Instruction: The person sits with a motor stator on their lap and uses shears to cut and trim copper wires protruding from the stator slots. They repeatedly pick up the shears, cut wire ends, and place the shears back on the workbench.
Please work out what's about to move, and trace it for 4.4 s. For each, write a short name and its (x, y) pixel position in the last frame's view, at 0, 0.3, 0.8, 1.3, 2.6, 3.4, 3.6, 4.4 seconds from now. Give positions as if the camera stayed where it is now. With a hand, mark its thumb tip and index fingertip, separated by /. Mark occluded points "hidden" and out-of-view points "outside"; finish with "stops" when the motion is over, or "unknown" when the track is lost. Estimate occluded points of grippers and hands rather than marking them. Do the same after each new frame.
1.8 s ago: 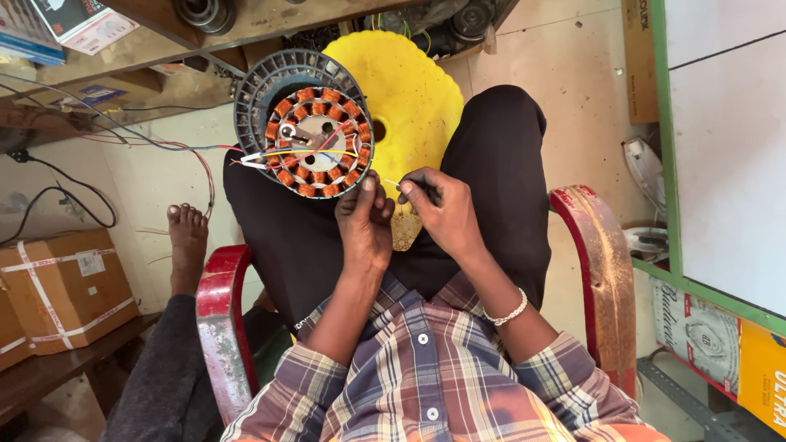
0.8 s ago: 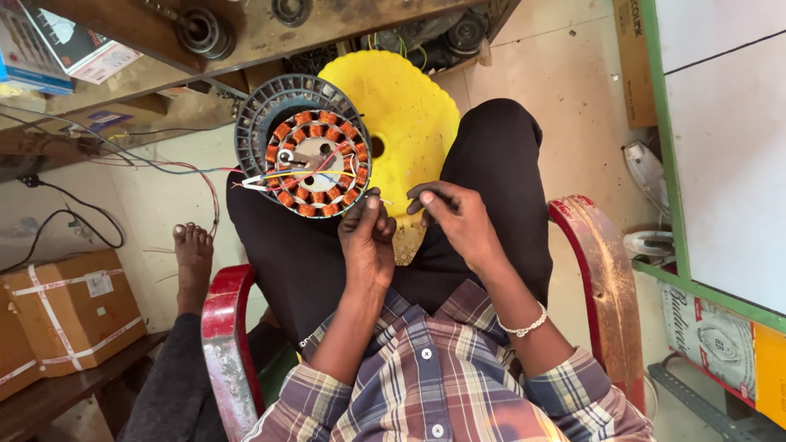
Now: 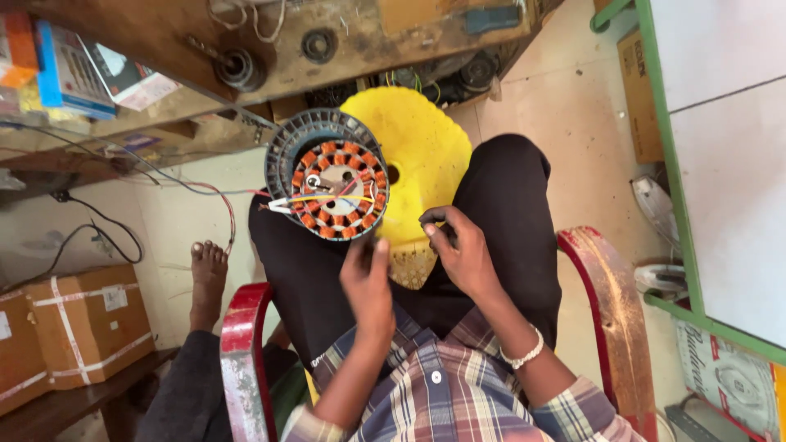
motor stator with copper coils: (339, 189) (339, 189) (338, 196) (337, 196) (324, 203) (333, 196) (335, 191) (322, 208)
left hand: (383, 242)/(381, 232) (324, 235)/(284, 206) (304, 160)/(297, 140) (304, 160)/(307, 149) (336, 223)/(325, 219) (374, 227)/(361, 203) (378, 227)/(359, 197) (390, 226)/(385, 211)
right hand: (427, 226)/(428, 220) (398, 230)/(398, 219) (386, 220)/(394, 197) (380, 221)/(401, 170) (399, 217)/(416, 173) (398, 239)/(398, 217) (396, 256)/(395, 246) (408, 211)/(420, 209)

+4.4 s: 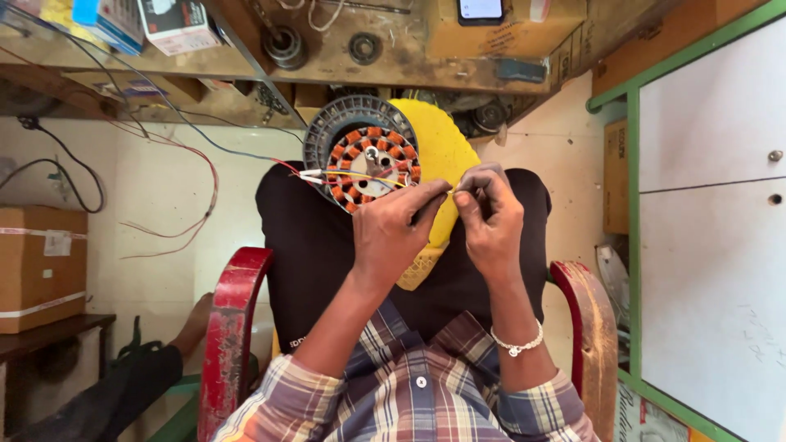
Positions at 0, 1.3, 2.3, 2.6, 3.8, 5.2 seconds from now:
left hand: (442, 193)/(443, 179) (334, 199)/(333, 189) (364, 198)/(364, 185) (384, 194)/(382, 180) (380, 191)/(379, 178) (380, 197)/(378, 163)
right hand: (456, 189)/(465, 191) (423, 185)/(428, 179) (429, 184)/(429, 177) (438, 202)/(435, 199) outside outside

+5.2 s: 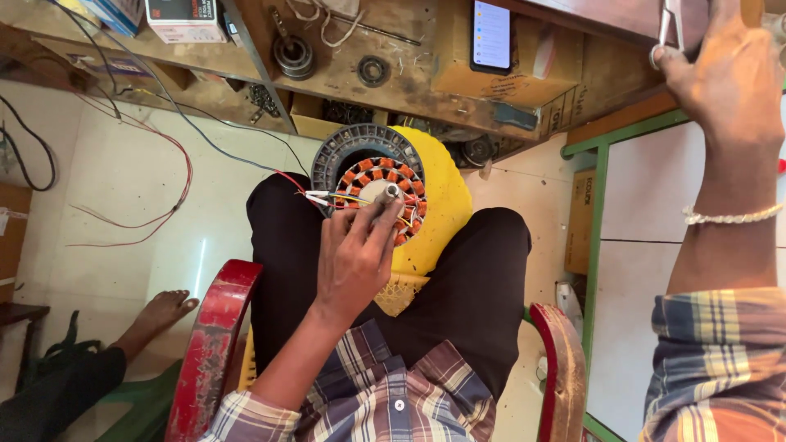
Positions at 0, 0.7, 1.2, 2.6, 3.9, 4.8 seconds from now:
motor stator with copper coils: (381, 200) (384, 200) (384, 207) (391, 204) (396, 204) (403, 205)
steel shears: (671, 22) (612, 193) (547, 245) (409, 274) (413, 274) (419, 277)
left hand: (392, 233)/(397, 201) (398, 239)/(397, 214) (407, 234)/(405, 218) (396, 258)/(378, 215) (405, 263)/(403, 245) (407, 258)/(409, 248)
right hand: (661, 57)/(717, 11) (580, 235)/(571, 212) (531, 287)/(525, 266) (398, 331)/(422, 287) (412, 336)/(429, 307) (416, 350)/(429, 299)

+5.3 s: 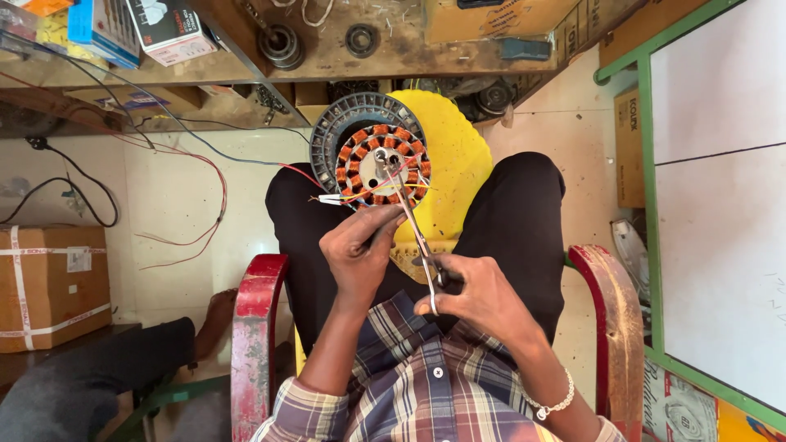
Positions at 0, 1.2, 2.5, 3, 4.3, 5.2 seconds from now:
motor stator with copper coils: (382, 169) (375, 172) (363, 173) (371, 175) stops
steel shears: (419, 239) (427, 247) outside outside stops
left hand: (398, 215)/(399, 203) (408, 215)/(407, 205) (394, 212)/(388, 192) (386, 210)/(388, 192) (391, 220)/(399, 198) (393, 219)/(400, 196)
right hand: (417, 310)/(426, 267) (419, 320)/(425, 276) outside outside outside (493, 22)/outside

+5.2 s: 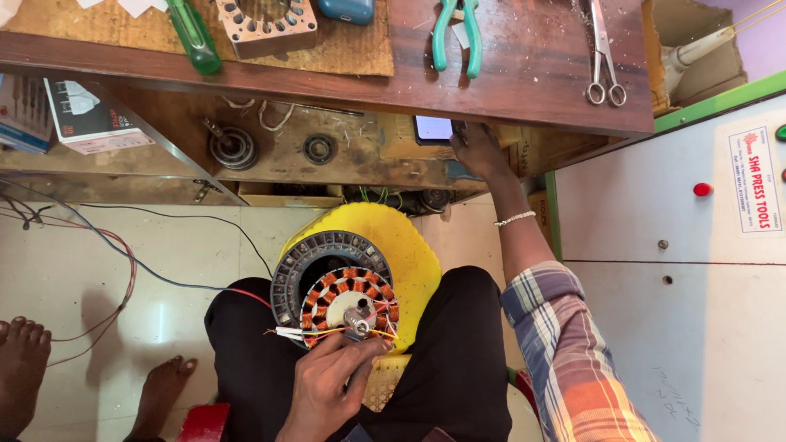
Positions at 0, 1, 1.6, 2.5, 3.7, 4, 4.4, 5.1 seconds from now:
right hand: (453, 138)/(462, 116) (461, 145)/(454, 112) (458, 155)/(449, 119) (454, 152)/(451, 116) (458, 158)/(447, 119) (451, 156)/(452, 118) (461, 163)/(447, 124) (457, 157)/(460, 125)

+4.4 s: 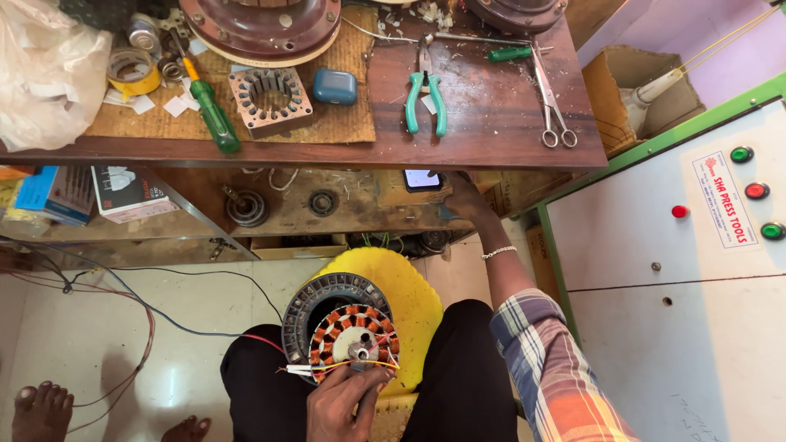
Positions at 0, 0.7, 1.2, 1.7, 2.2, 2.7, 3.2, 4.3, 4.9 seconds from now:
motor stator with copper coils: (354, 346) (358, 345) (359, 344) (375, 357) (366, 336) (366, 330) (364, 347) (381, 363) (392, 363)
smartphone with lit screen: (421, 179) (426, 178) (424, 176) (428, 169) (432, 161) (437, 151) stops
left hand: (377, 386)/(384, 376) (379, 386)/(386, 375) (381, 383)/(387, 373) (382, 357)/(390, 349) (377, 365)/(385, 362) (387, 366)/(389, 349) (392, 380)/(394, 369) (389, 388)/(389, 369) (413, 405)/(411, 392)
right hand: (453, 202)/(437, 168) (450, 196)/(450, 167) (423, 187)/(454, 154) (439, 189)/(450, 172) (446, 359)/(429, 345) (417, 310)/(394, 310) (412, 323)/(397, 303) (465, 337)/(454, 324) (428, 363)/(424, 345)

